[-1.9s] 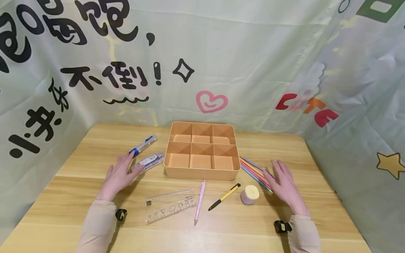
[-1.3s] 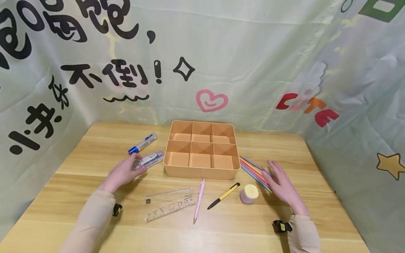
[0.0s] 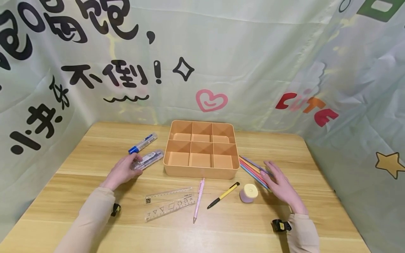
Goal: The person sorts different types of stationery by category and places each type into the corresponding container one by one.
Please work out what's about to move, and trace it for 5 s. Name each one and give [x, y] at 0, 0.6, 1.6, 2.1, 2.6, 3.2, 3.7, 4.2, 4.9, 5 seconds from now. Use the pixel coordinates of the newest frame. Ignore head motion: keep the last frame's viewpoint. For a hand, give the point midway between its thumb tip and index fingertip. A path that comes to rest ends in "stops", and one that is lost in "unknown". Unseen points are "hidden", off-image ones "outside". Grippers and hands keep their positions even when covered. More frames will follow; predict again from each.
clear plastic stationery case: [149, 161] [143, 155] [150, 144] [158, 136] [169, 132] [174, 133] [176, 133] stops
left hand: [143, 167] [141, 160] [148, 149] [156, 141] [166, 136] [172, 136] [174, 135] [176, 135] stops
right hand: [267, 169] [260, 167] [240, 174] stops

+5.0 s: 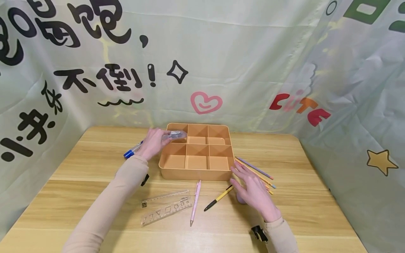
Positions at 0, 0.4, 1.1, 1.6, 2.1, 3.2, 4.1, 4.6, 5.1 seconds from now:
left hand: [174, 136] [175, 137] [175, 138] [175, 138] [172, 136] [151, 138] [140, 143] [136, 148] [135, 151]

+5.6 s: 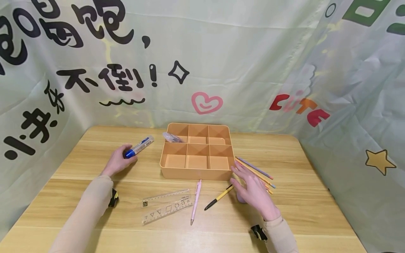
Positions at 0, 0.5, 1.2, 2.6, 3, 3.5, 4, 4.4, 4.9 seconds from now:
clear glue tube with blue cap: [139, 147] [139, 147] [138, 147] [137, 144] [136, 141] [138, 136] [140, 133] [143, 131] [150, 130]
left hand: [136, 152] [135, 153] [134, 152] [131, 143] [131, 141] [133, 137] [135, 135] [139, 133] [144, 132]

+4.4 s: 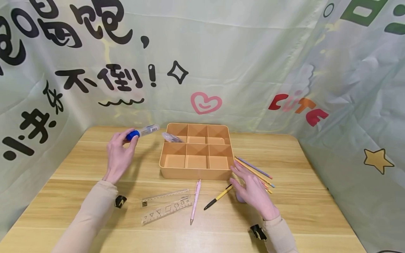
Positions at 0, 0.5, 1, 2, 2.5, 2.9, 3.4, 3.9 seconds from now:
clear glue tube with blue cap: [142, 131] [149, 129] [152, 130] [165, 135] [173, 137] [178, 136] [182, 138] [185, 139]
left hand: [138, 134] [143, 132] [147, 133] [161, 137] [170, 138] [176, 138] [181, 138] [184, 139]

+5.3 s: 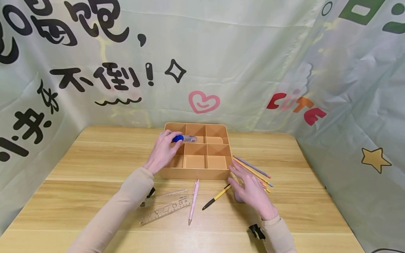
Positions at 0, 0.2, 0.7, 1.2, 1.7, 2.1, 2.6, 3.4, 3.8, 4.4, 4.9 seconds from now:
clear glue tube with blue cap: [185, 138] [185, 138] [186, 138] [194, 138] stops
left hand: [185, 138] [186, 138] [186, 137] [181, 139] [174, 143] [168, 152] [169, 154] stops
right hand: [233, 174] [233, 174] [233, 174] [232, 174] [233, 174] [233, 174] [232, 174] [238, 171] [239, 178] [237, 189] [239, 195]

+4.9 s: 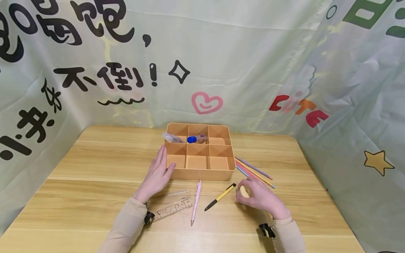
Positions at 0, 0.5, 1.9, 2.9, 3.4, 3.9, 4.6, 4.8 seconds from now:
purple and yellow pencil sharpener: [245, 193] [245, 193] [246, 181] [245, 168] [245, 152] [241, 138] [231, 129] [227, 129]
right hand: [241, 196] [243, 194] [247, 180] [247, 166] [247, 149] [243, 136] [232, 126] [229, 126]

